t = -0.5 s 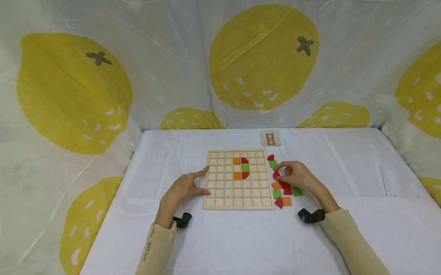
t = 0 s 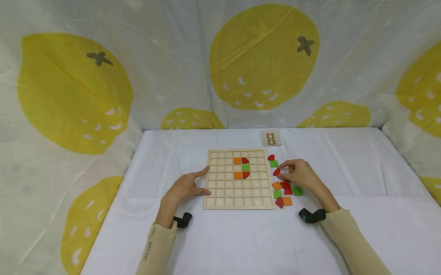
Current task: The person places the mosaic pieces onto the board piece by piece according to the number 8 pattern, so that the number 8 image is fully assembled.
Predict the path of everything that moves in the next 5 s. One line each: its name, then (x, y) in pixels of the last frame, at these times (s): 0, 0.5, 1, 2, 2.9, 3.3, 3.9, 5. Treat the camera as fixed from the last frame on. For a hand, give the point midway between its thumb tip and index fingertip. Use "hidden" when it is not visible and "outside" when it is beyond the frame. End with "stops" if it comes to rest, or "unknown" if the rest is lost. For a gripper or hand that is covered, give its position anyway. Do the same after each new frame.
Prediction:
red quarter-circle mosaic piece: (277, 172) (260, 165) (232, 162) stops
right hand: (274, 173) (256, 166) (228, 163) (225, 162) (235, 161) (265, 164) (270, 168) (276, 168)

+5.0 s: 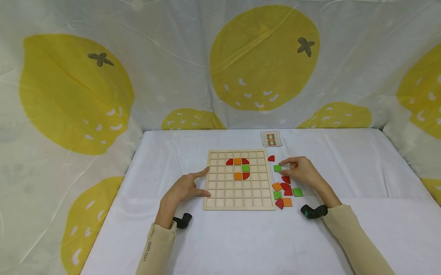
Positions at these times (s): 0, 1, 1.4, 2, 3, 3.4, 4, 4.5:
green square mosaic piece: (278, 168) (271, 165) (254, 166) (234, 169) (230, 169) stops
right hand: (276, 169) (269, 167) (251, 167) (231, 170) (226, 169) (226, 167) (256, 166) (271, 160)

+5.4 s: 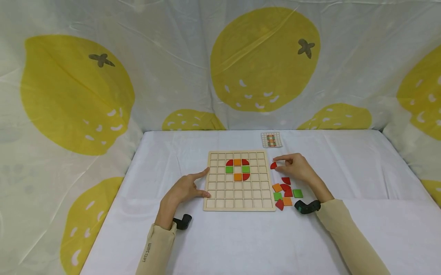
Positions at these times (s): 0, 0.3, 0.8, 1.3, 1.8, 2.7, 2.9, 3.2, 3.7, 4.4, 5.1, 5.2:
red quarter-circle mosaic piece: (274, 166) (273, 166) (276, 166) (276, 164) (255, 170) (230, 178) stops
right hand: (271, 165) (268, 167) (272, 167) (274, 166) (252, 171) (226, 179) (226, 178) (226, 177) (240, 173) (285, 179) stops

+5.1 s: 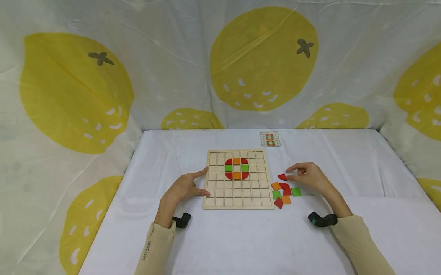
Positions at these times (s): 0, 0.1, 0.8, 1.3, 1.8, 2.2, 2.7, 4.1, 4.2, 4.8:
red quarter-circle mosaic piece: (282, 176) (282, 177) (279, 175) (278, 175) (279, 174) (279, 174) (279, 174) (248, 183) stops
right hand: (283, 176) (281, 178) (275, 175) (272, 177) (275, 175) (276, 176) (276, 176) (243, 185) stops

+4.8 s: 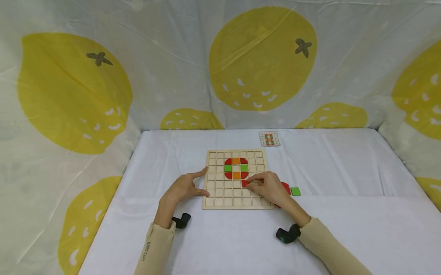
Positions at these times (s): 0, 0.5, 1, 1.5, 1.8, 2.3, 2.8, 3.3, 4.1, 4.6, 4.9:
orange square mosaic piece: (285, 199) (285, 199) (285, 199) (285, 199) (286, 199) (287, 198) (280, 190) (248, 183) (239, 184) stops
right hand: (242, 186) (241, 186) (246, 185) (281, 191) (284, 202) (286, 200) (278, 192) (246, 185) (236, 185) (234, 184) (237, 182)

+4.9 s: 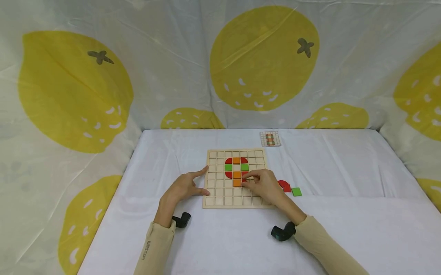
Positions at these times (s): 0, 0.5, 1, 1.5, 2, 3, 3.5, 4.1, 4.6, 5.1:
green square mosaic piece: (277, 194) (277, 194) (277, 194) (278, 195) (278, 195) (261, 190) (248, 191) stops
right hand: (237, 182) (272, 183) (278, 195) (277, 199) (277, 198) (259, 193) (246, 193) (245, 193) (261, 191) (280, 187)

